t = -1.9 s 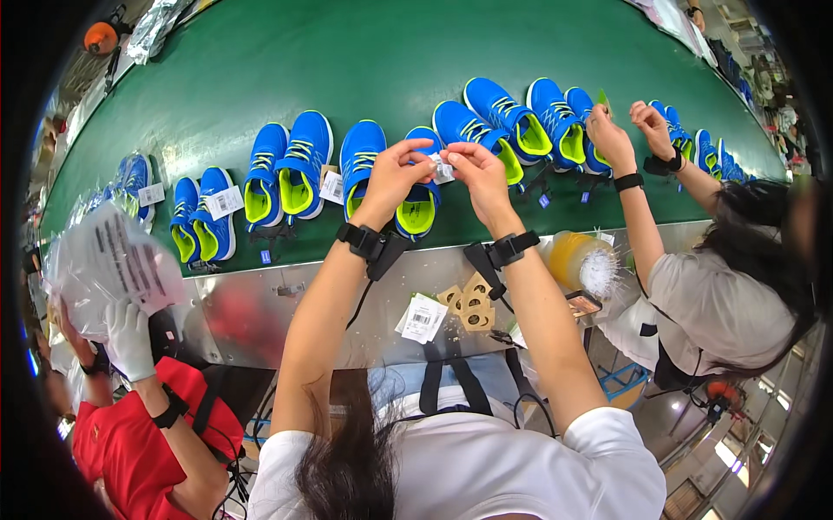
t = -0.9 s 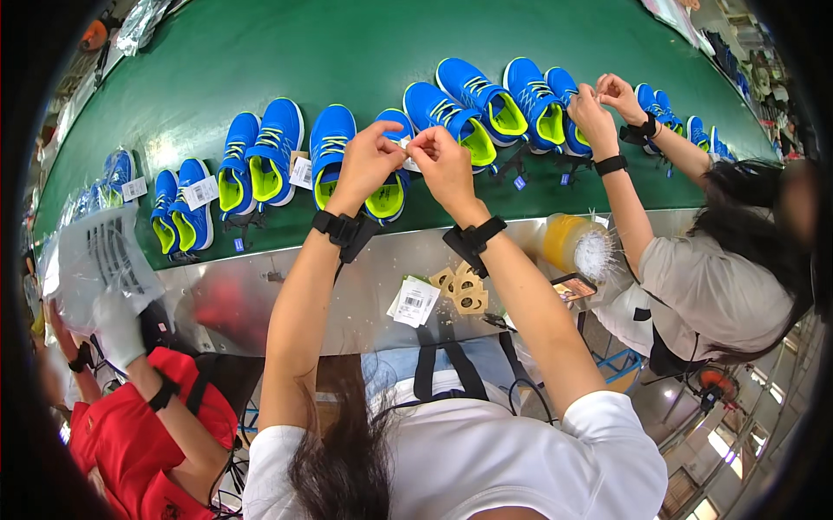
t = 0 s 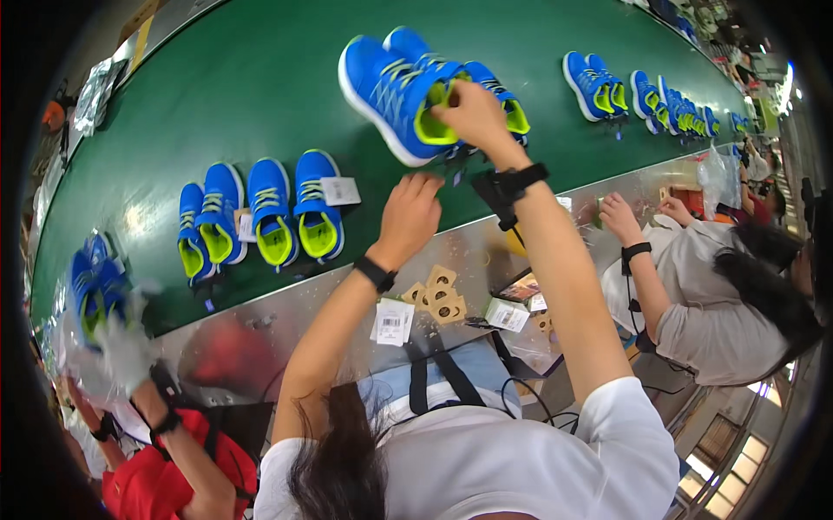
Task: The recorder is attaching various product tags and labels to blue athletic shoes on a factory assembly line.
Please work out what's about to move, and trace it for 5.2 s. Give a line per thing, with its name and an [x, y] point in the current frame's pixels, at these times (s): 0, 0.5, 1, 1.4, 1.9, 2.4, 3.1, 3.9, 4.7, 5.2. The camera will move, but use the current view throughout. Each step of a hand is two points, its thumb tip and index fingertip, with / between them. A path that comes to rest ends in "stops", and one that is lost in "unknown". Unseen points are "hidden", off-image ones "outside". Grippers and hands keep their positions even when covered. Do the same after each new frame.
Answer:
pair of blue athletic shoes: [406, 94] [525, 93] [492, 126] [493, 143] stops
pair of blue athletic shoes: [497, 104] [440, 116] [362, 143] [360, 157] stops
white barcode hang tag: [392, 322] [392, 322] [392, 322] [393, 312] [386, 306] [457, 286] [484, 247] [511, 212] [501, 210] [537, 216]
thin plastic tag fastener: hidden hidden hidden hidden hidden hidden hidden [665, 220] [584, 201] [585, 209]
left hand: [434, 202]/[437, 191] [490, 173]/[481, 155] [399, 202]/[391, 188] [392, 310]/[378, 312] [385, 303]/[386, 300] [461, 281]/[458, 277] [514, 237]/[516, 224] [544, 205]/[548, 194] [515, 198]/[513, 186] [566, 205]/[561, 194]
right hand: [434, 115]/[448, 108] [542, 119]/[554, 120] [501, 150]/[503, 147] [457, 307]/[455, 297] [463, 297]/[463, 284] [491, 275]/[489, 270] [558, 199]/[557, 195] [662, 230]/[672, 222] [582, 228]/[589, 208] [588, 217]/[593, 215]

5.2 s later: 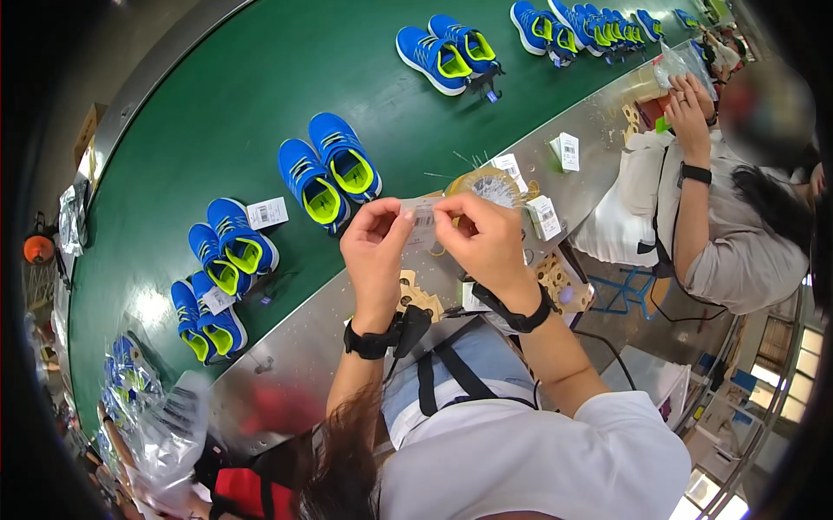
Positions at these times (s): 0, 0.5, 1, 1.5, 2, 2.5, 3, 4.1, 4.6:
white barcode hang tag: [419, 221] [428, 218] [400, 234] [387, 217] [380, 167] hidden hidden [352, 170] [345, 174]
thin plastic tag fastener: [431, 208] [443, 207] [414, 219] hidden hidden hidden hidden hidden hidden
left hand: [408, 213]/[400, 202] [422, 228]/[414, 219] [401, 240]/[399, 231] [385, 226]/[376, 212] [367, 205]/[357, 200] [346, 171]/[347, 166] [341, 165]/[340, 165] [342, 161]/[333, 147] [341, 179]/[329, 163]
right hand: [441, 215]/[446, 211] [445, 222]/[452, 218] [423, 226]/[423, 220] [399, 207]/[397, 201] [387, 154]/[386, 154] [362, 155]/[359, 154] [354, 159]/[350, 151] [348, 151]/[345, 145] [361, 171]/[360, 163]

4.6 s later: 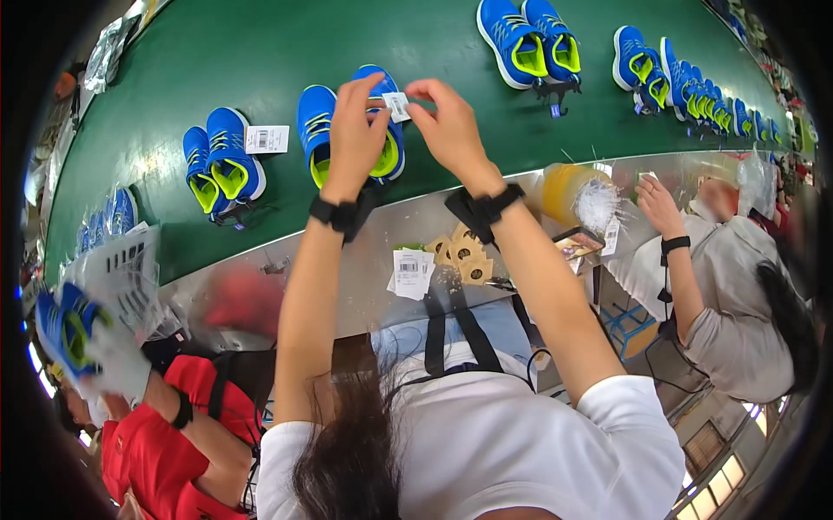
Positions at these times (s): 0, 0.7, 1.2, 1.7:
white barcode hang tag: [411, 273] [416, 268] [451, 281] [512, 276]
left hand: [386, 110]/[379, 87] [402, 253]/[396, 253] [433, 262]/[435, 253] [480, 253]/[481, 241]
right hand: [415, 110]/[417, 101] [478, 265]/[486, 256] [499, 262]/[493, 256] [523, 254]/[518, 245]

